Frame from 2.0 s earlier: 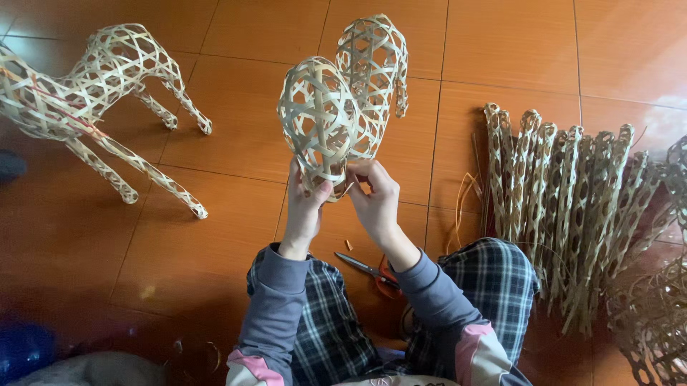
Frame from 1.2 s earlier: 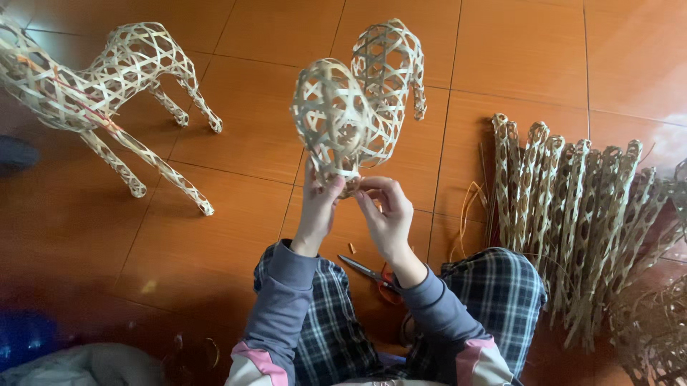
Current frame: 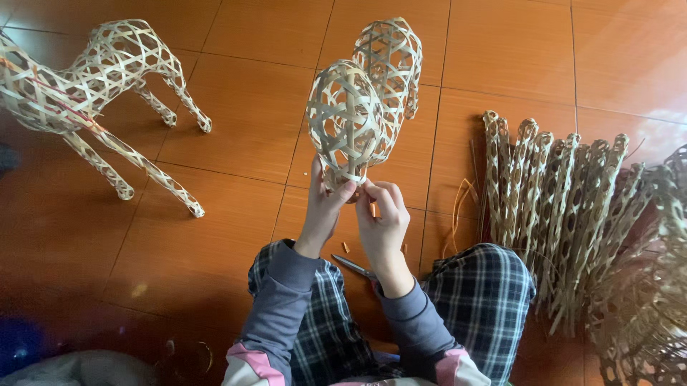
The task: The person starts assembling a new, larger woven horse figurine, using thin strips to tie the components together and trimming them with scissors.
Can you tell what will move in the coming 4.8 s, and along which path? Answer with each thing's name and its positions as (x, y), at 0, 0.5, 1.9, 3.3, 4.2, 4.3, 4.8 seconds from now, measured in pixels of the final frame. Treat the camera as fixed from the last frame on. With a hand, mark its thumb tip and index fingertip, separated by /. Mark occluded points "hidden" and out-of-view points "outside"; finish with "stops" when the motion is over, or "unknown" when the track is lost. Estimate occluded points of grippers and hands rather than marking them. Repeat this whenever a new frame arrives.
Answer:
woven bamboo horse body: (363, 107) (361, 108) (423, 93) (430, 105) (408, 109) (409, 108) (404, 100)
left hand: (357, 177)/(323, 140) (356, 179)/(322, 142) (442, 144)/(398, 108) (396, 152)/(377, 113) (413, 167)/(408, 143) (409, 165)/(407, 142) (407, 153)/(373, 123)
right hand: (367, 192)/(365, 186) (370, 185)/(375, 185) (426, 170)/(441, 136) (470, 160)/(483, 115) (391, 164)/(438, 129) (392, 164)/(437, 131) (462, 151)/(468, 129)

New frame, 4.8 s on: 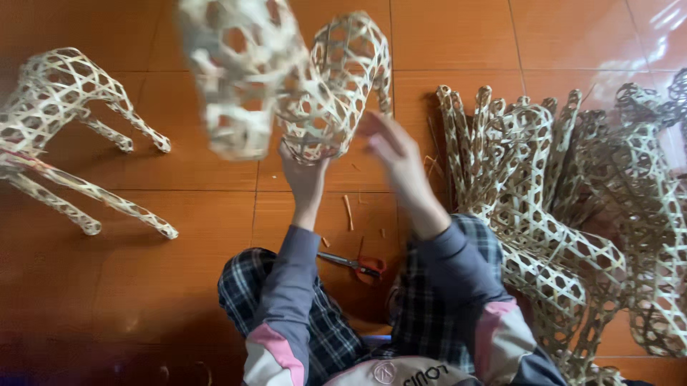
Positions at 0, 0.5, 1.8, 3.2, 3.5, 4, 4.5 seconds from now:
woven bamboo horse body: (306, 96) (258, 119) (242, 137) (200, 144) (200, 142) (207, 142) (180, 144)
woven bamboo leg tube: hidden hidden hidden (449, 127) (430, 135) (473, 78) (378, 161)
left hand: (328, 149)/(285, 130) (278, 180)/(268, 134) (283, 175)/(231, 156) (238, 177)/(187, 170) (232, 180)/(186, 171) (238, 178)/(177, 171) (221, 185)/(153, 182)
right hand: (368, 138)/(369, 112) (472, 105)/(456, 97) (461, 188)/(465, 193) (466, 187)/(470, 185) (455, 195)/(463, 192) (455, 155)/(464, 153) (387, 177)/(384, 186)

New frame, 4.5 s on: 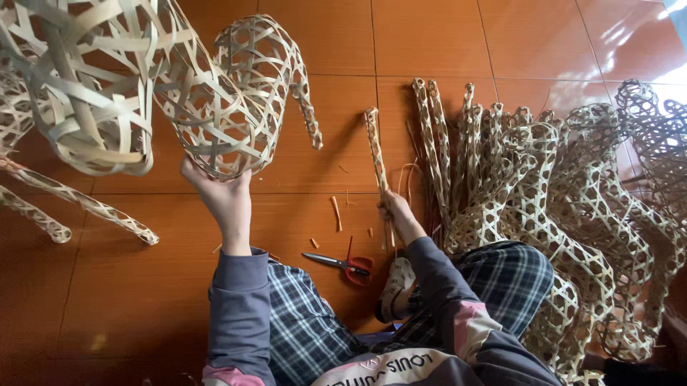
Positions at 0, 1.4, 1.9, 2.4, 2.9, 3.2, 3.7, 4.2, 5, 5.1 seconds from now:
woven bamboo horse body: (220, 113) (252, 100) (243, 91) (265, 83) (268, 87) (260, 93) (296, 102) (291, 101) (291, 111) (290, 112)
woven bamboo leg tube: (380, 172) (366, 186) (331, 167) (333, 155) (337, 150) (323, 161) (355, 181) (346, 162) (334, 162) (334, 162)
left hand: (248, 158)/(188, 142) (273, 141)/(229, 125) (272, 143)/(214, 122) (268, 152)/(242, 135) (272, 146)/(231, 122) (283, 151)/(237, 130) (305, 161)/(269, 134) (303, 165)/(270, 142) (296, 169)/(267, 148) (293, 171)/(266, 149)
right hand: (386, 187)/(382, 196) (336, 158)/(333, 145) (330, 170)/(323, 167) (338, 160)/(338, 169) (345, 158)/(344, 164) (327, 166)/(326, 167) (331, 161)/(335, 160) (333, 154)/(339, 152) (330, 160)/(333, 158) (328, 160)/(333, 158)

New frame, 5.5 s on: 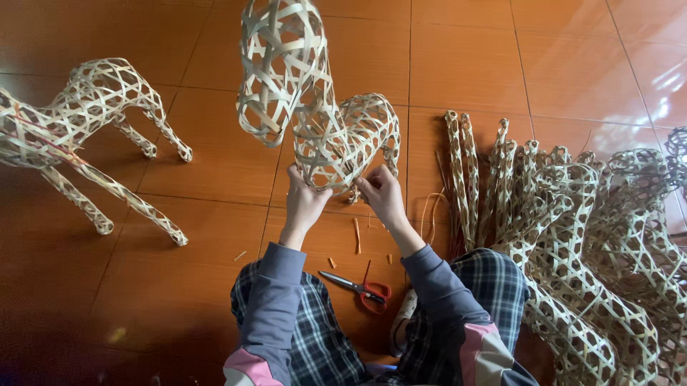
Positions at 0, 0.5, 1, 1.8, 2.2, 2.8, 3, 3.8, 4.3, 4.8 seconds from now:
woven bamboo horse body: (331, 134) (322, 133) (326, 135) (335, 134) (339, 146) (355, 131) (343, 119) (350, 127) (352, 150) (347, 138)
woven bamboo leg tube: (363, 187) (363, 191) (371, 204) (380, 222) (363, 191) (380, 197) (393, 191) (384, 201) (370, 186) (374, 193)
left hand: (328, 189)/(304, 164) (325, 184)/(300, 163) (330, 188)/(307, 170) (342, 189)/(319, 162) (351, 184)/(322, 167) (353, 177)/(322, 151) (355, 175)/(320, 156) (347, 182)/(322, 154) (361, 181)/(338, 168) (356, 174)/(327, 158)
right hand: (356, 178)/(365, 181) (355, 188)/(362, 186) (357, 187)/(364, 192) (359, 190)/(365, 198) (364, 175)/(362, 181) (356, 196)/(362, 197) (358, 190)/(366, 186) (364, 191)/(362, 190) (370, 183)/(367, 175) (367, 185)/(369, 189)

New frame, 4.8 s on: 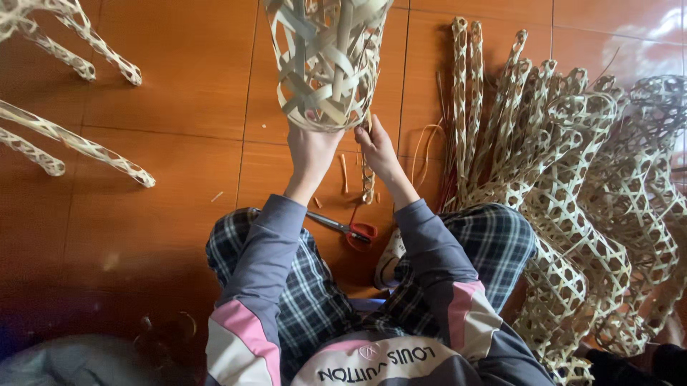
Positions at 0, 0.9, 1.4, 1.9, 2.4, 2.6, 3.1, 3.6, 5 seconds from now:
woven bamboo horse body: (331, 64) (312, 76) (323, 136) (324, 136) (322, 138) (325, 133) (338, 135) (335, 136) (329, 132)
woven bamboo leg tube: (367, 161) (363, 188) (332, 214) (339, 208) (346, 196) (364, 204) (364, 204) (364, 204) (353, 208)
thin orange tying strip: (420, 150) (420, 150) (420, 150) (420, 150) (420, 150) (420, 150) (446, 173) (499, 186) (382, 158)
left hand: (342, 114)/(305, 93) (310, 118)/(290, 98) (303, 154)/(304, 165) (316, 156)/(310, 165) (312, 156)/(306, 166) (313, 154)/(306, 164) (325, 157)/(318, 168) (328, 156)/(317, 165) (327, 179)/(331, 186)
right hand: (356, 125)/(358, 129) (334, 169)/(343, 159) (324, 181)/(326, 192) (329, 193)/(333, 201) (334, 202)/(340, 188) (397, 205)/(400, 198) (463, 141)/(465, 131) (634, 111)/(648, 113) (337, 177)/(336, 176)

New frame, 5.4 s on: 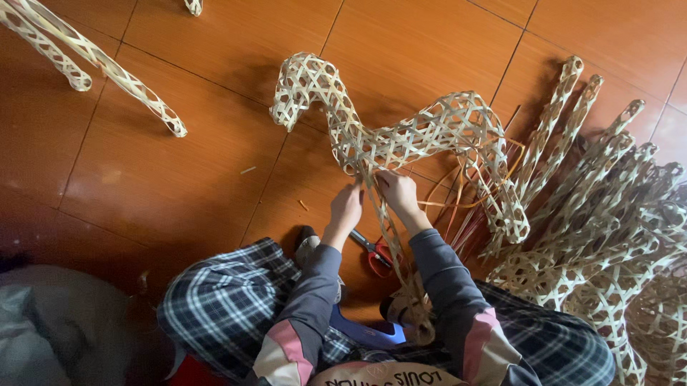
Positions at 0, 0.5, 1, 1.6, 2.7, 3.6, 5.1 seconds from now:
woven bamboo horse body: (389, 145) (393, 149) (397, 150) (404, 147) (406, 145) (409, 153) (410, 152)
woven bamboo leg tube: (393, 244) (396, 252) (398, 256) (406, 259) (414, 259) (404, 265) (394, 259)
thin orange tying strip: (435, 202) (436, 191) (439, 196) (451, 192) (444, 188) (443, 193) (440, 192)
left hand: (362, 191)/(364, 180) (363, 185)/(361, 187) (353, 178)/(359, 180) (380, 188)/(377, 181) (369, 181)/(366, 179) (376, 180)/(374, 168) (369, 176)/(368, 170)

